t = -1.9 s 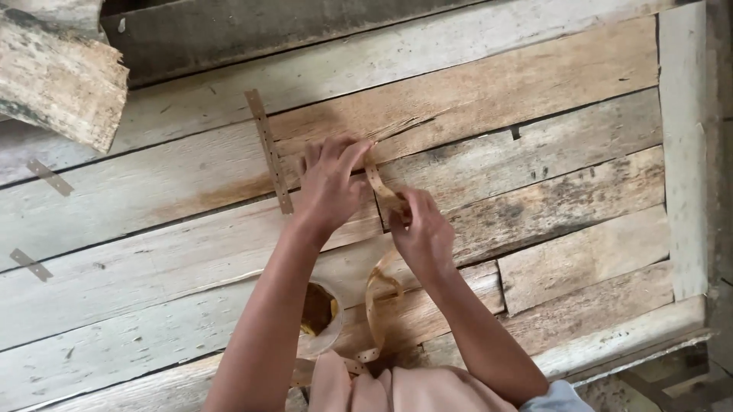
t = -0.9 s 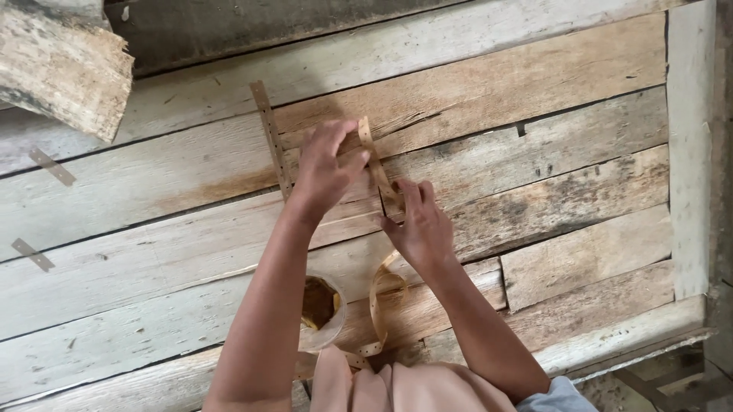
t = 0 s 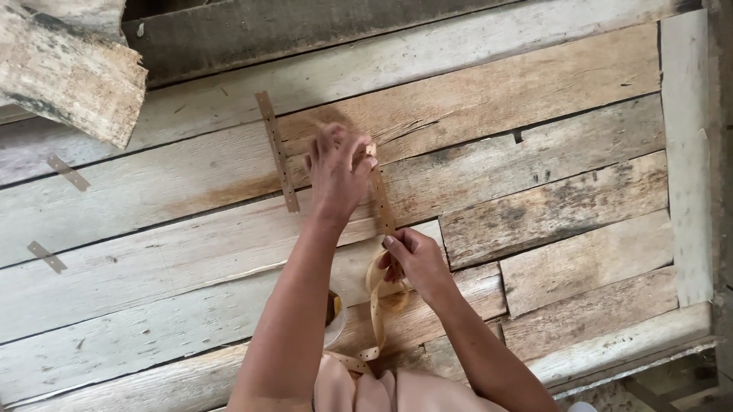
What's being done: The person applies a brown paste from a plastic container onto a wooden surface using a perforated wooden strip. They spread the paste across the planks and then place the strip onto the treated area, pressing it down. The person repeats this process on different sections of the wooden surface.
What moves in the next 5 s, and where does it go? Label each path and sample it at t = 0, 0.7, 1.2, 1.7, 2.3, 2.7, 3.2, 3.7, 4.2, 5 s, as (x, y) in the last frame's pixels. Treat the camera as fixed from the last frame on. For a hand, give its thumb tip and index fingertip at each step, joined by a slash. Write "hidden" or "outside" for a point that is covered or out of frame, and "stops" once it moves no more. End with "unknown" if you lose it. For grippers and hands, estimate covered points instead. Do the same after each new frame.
long perforated brown tape strip: (386, 235) (390, 238) (396, 258) (396, 262) (396, 260) (395, 263) (382, 292) (428, 258) (423, 274) (423, 270)
left hand: (370, 157)/(367, 146) (379, 180)/(380, 157) (383, 178)/(382, 153) (386, 200)/(380, 151) (394, 213)/(390, 173) (397, 217)/(396, 182) (402, 250)/(398, 181) (395, 252)/(390, 177) (397, 256)/(386, 173) (397, 259)/(383, 172)
right hand: (387, 238)/(385, 247) (387, 252)/(382, 252) (397, 269)/(394, 281) (392, 265)/(393, 281) (396, 263)/(394, 277) (396, 260)/(394, 276) (396, 259)/(393, 276) (476, 186)/(477, 197) (380, 172)/(419, 135) (382, 193)/(415, 133)

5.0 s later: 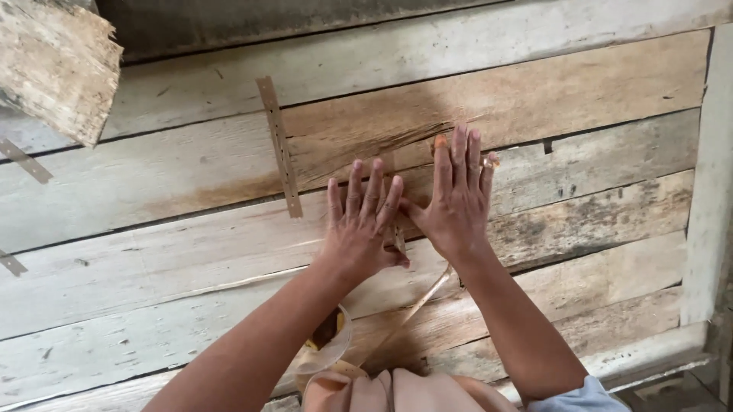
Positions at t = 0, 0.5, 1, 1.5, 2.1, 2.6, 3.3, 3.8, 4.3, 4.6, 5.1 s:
long perforated brown tape strip: (435, 288) (365, 379) outside outside outside (283, 367) outside outside outside outside outside
left hand: (404, 270)/(398, 177) (424, 286)/(413, 177) outside outside outside (223, 372)/(224, 362) outside outside outside outside outside/(276, 407)
right hand: (393, 198)/(438, 137) (392, 271)/(437, 206) outside/(452, 379) outside (599, 372)/(705, 361) (280, 393)/(291, 349) outside outside outside outside outside

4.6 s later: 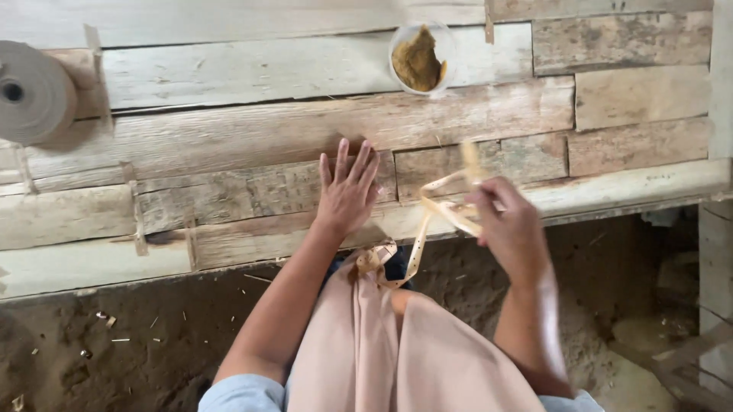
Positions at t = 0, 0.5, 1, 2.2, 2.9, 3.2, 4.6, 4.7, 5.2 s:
long perforated brown tape strip: (441, 206) (447, 197) (448, 192) (427, 188) (415, 203) (413, 210) (411, 217) stops
left hand: (377, 189)/(379, 155) (380, 189)/(380, 154) (377, 179)/(380, 156) (371, 179)/(402, 142) (372, 178)/(401, 145) (367, 183)/(400, 146) (404, 164)/(404, 144) stops
right hand: (479, 194)/(478, 197) (413, 196)/(425, 172) (409, 187)/(422, 166) (407, 171)/(405, 174) (402, 180)/(403, 180) (411, 195)/(410, 190) (406, 204)/(411, 198) stops

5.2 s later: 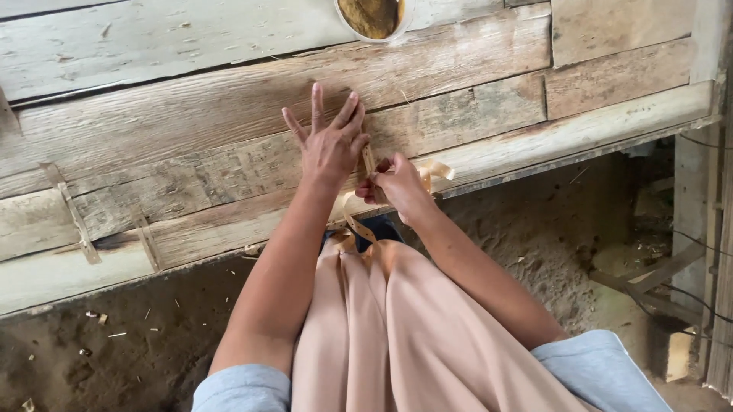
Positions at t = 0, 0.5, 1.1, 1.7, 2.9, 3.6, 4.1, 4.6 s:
long perforated brown tape strip: (378, 185) (377, 185) (381, 176) (379, 186) (382, 193) (616, 104) (549, 122) (431, 100)
left hand: (368, 135)/(363, 105) (373, 147)/(364, 108) (376, 161)/(363, 107) (376, 163)/(364, 106) (374, 173)/(364, 105) (378, 180)/(361, 103) (373, 182)/(355, 106) (373, 187)/(350, 105)
right hand: (370, 171)/(377, 165) (369, 170)/(375, 164) (370, 170)/(379, 158) (376, 176)/(377, 168) (381, 181)/(381, 168) (551, 92)/(588, 71) (503, 86)/(539, 64) (361, 148)/(384, 108)

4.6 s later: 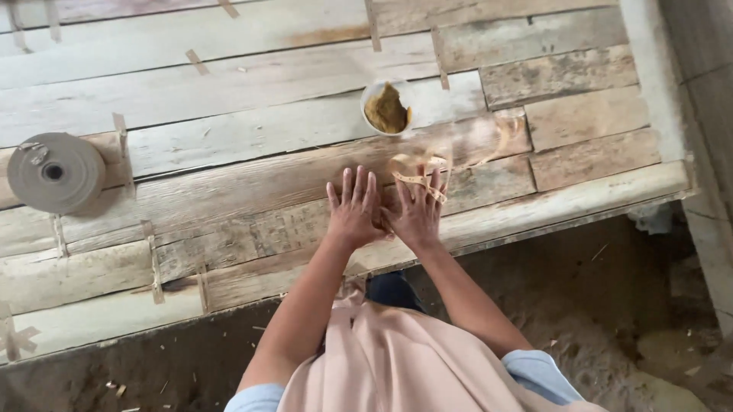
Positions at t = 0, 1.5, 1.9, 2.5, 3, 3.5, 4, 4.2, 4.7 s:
long perforated brown tape strip: (435, 172) (433, 193) (465, 180) (472, 201) (431, 204) (437, 235) (494, 227) (468, 237) (420, 227)
left hand: (390, 240)/(372, 175) (384, 203)/(386, 180) (391, 205)/(400, 169) (450, 208)/(447, 203) (341, 150)/(357, 139) (321, 151)/(347, 133) (311, 183)/(312, 148) (448, 224)/(450, 172) (503, 295)/(503, 279)
right hand: (381, 210)/(398, 178) (379, 236)/(411, 217) (446, 230)/(454, 220) (479, 240)/(480, 207) (493, 261)/(501, 257) (584, 291)/(571, 301) outside (707, 270)/(656, 220) (597, 270)/(570, 230)

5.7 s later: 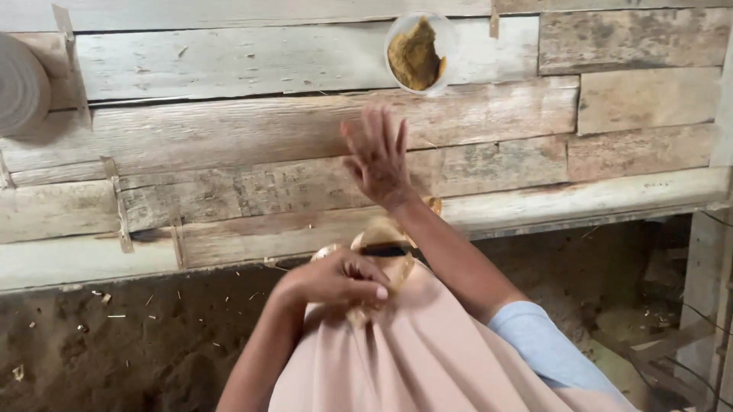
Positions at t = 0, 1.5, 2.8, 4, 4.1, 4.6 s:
long perforated brown tape strip: (384, 252) (471, 128) (543, 156) (704, 95) outside (660, 101)
round plastic container with brown contents: (418, 54) (439, 75) (518, 147) stops
left hand: (383, 293)/(390, 289) (461, 100)/(464, 83) (451, 132)/(439, 113) (705, 87)/(730, 56) outside (664, 64)/(658, 62)
right hand: (340, 152)/(345, 116) (463, 78)/(460, 64) (629, 165)/(658, 136) (610, 142)/(623, 74) (694, 139)/(692, 76) (660, 117)/(652, 121)

